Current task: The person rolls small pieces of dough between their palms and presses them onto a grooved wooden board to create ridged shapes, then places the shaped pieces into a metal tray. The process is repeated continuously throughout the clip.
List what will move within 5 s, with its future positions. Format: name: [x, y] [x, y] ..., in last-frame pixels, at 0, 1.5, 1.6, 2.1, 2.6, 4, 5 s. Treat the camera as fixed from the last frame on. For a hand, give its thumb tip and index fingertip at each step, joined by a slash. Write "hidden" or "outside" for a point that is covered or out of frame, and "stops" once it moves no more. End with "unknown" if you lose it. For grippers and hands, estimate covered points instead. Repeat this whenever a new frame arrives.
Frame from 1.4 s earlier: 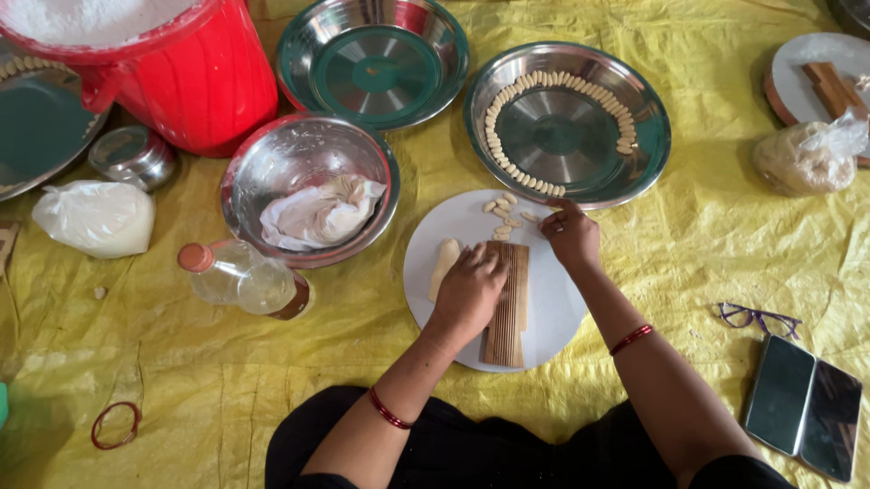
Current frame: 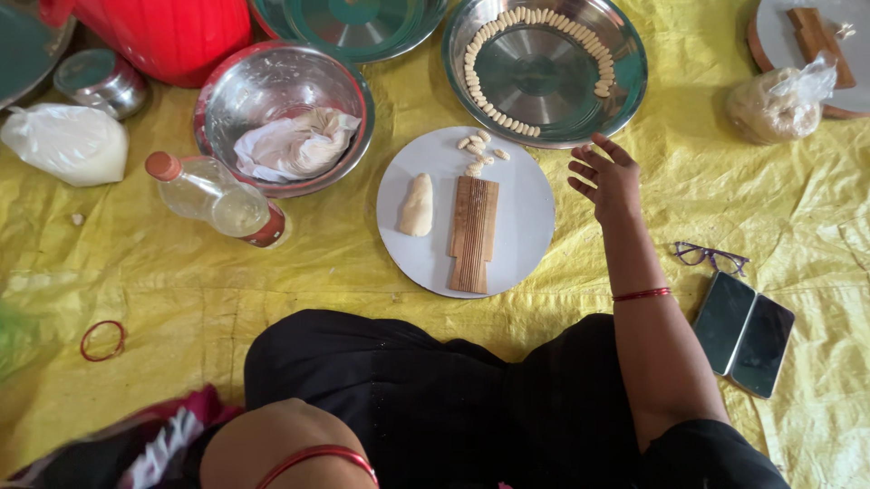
small ridged dough piece: [502, 155] [502, 155] [502, 155] [538, 156] hidden hidden [533, 112]
left hand: [503, 443]/[553, 419] [461, 183]/[463, 178] [461, 182]/[463, 177] [451, 176]/[452, 170] [447, 170]/[448, 165] stops
right hand: [585, 149]/[594, 138] [541, 146]/[546, 134] [515, 152]/[517, 139] [544, 143]/[541, 136] [557, 124]/[556, 124] [543, 130]/[546, 125] [491, 155]/[491, 152]

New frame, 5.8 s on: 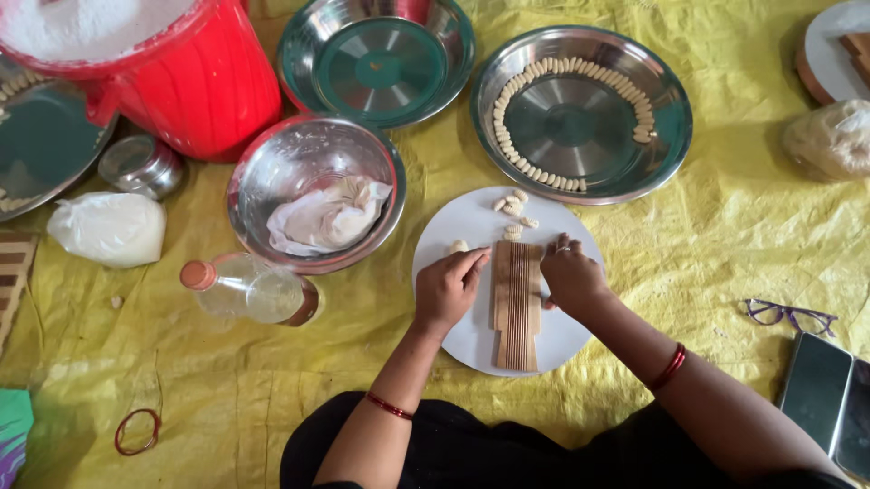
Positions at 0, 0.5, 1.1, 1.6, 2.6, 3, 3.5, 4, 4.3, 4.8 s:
oblong lump of dough: [458, 249] [458, 249] [458, 249] [458, 249] [458, 249] [458, 249] [458, 249] [458, 249] [458, 249] [459, 270]
left hand: [486, 252]/[487, 244] [486, 253]/[488, 244] [485, 253]/[486, 245] [485, 253]/[486, 245] [486, 253]/[487, 245] [487, 253]/[487, 245] [488, 255]/[488, 246] [488, 254]/[488, 245] [483, 250]/[484, 242] [452, 246]/[448, 237]

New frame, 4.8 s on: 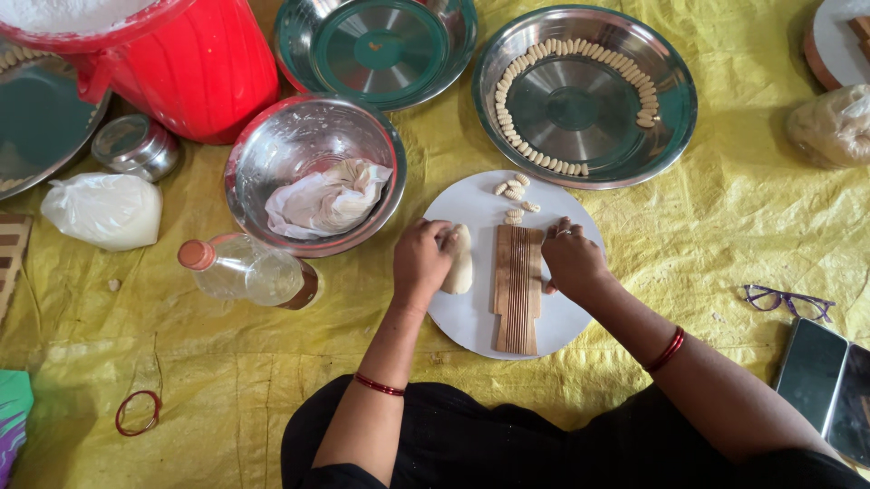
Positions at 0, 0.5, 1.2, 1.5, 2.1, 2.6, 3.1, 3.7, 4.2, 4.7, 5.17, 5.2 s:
left hand: [451, 236]/[448, 226] [447, 243]/[450, 220] [449, 241]/[443, 213] [454, 239]/[432, 200] [446, 231]/[419, 198] [447, 234]/[421, 196] [458, 240]/[420, 197] [438, 236]/[412, 194] [435, 229]/[416, 195] [454, 237]/[446, 199] [446, 242]/[448, 205] [446, 241]/[447, 205]

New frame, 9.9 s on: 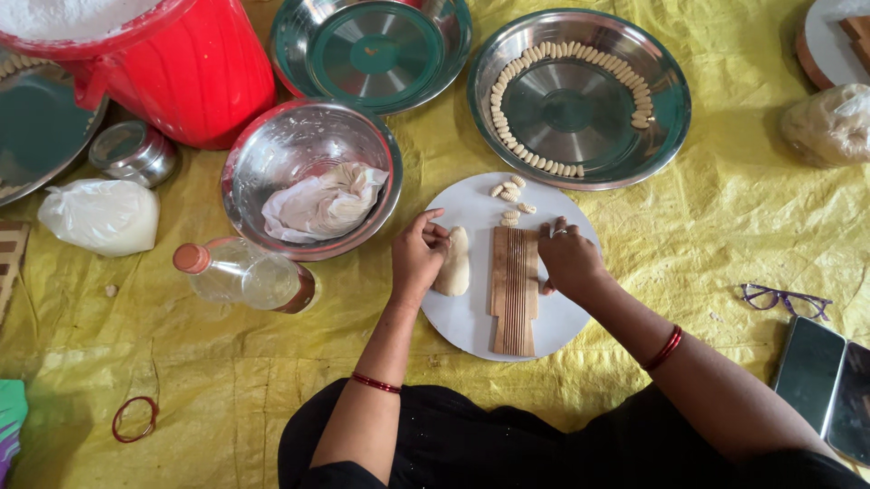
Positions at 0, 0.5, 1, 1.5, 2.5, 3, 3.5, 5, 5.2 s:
left hand: [445, 242]/[442, 213] [443, 242]/[442, 217] [446, 242]/[453, 212] [448, 244]/[458, 213] [451, 251]/[452, 237] [453, 249]/[444, 245] [456, 241]/[450, 237] [468, 252]/[467, 220] [468, 252]/[466, 220]
right hand: [550, 296]/[550, 225] [548, 296]/[548, 226] [549, 295]/[549, 225] [551, 295]/[548, 224] [551, 295]/[548, 223] [550, 295]/[548, 223] [550, 296]/[547, 223] [547, 277]/[537, 211] [546, 273]/[542, 216]

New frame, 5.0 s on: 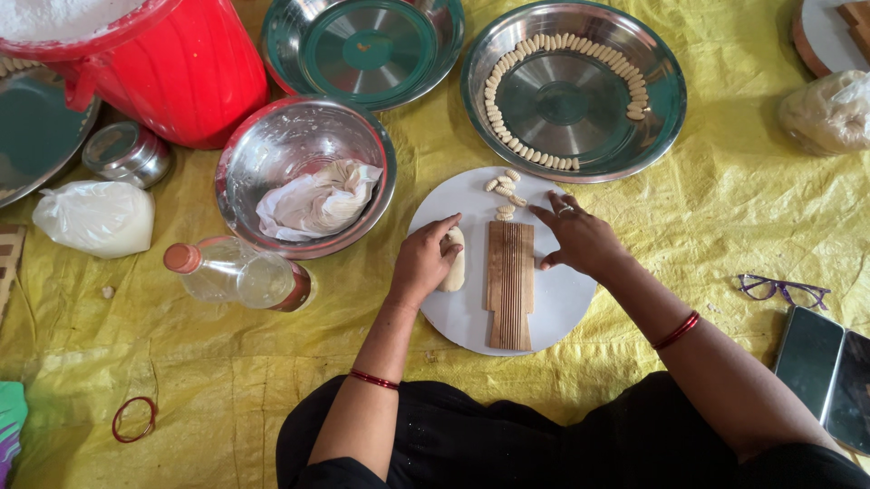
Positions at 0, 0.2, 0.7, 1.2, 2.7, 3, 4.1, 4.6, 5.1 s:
right hand: [542, 272]/[531, 206] [541, 268]/[536, 211] [567, 234]/[539, 215] [631, 282]/[578, 264] [630, 272]/[595, 233] [641, 266]/[610, 225] [599, 260]/[575, 220] [637, 263]/[633, 254] [571, 290]/[598, 281]

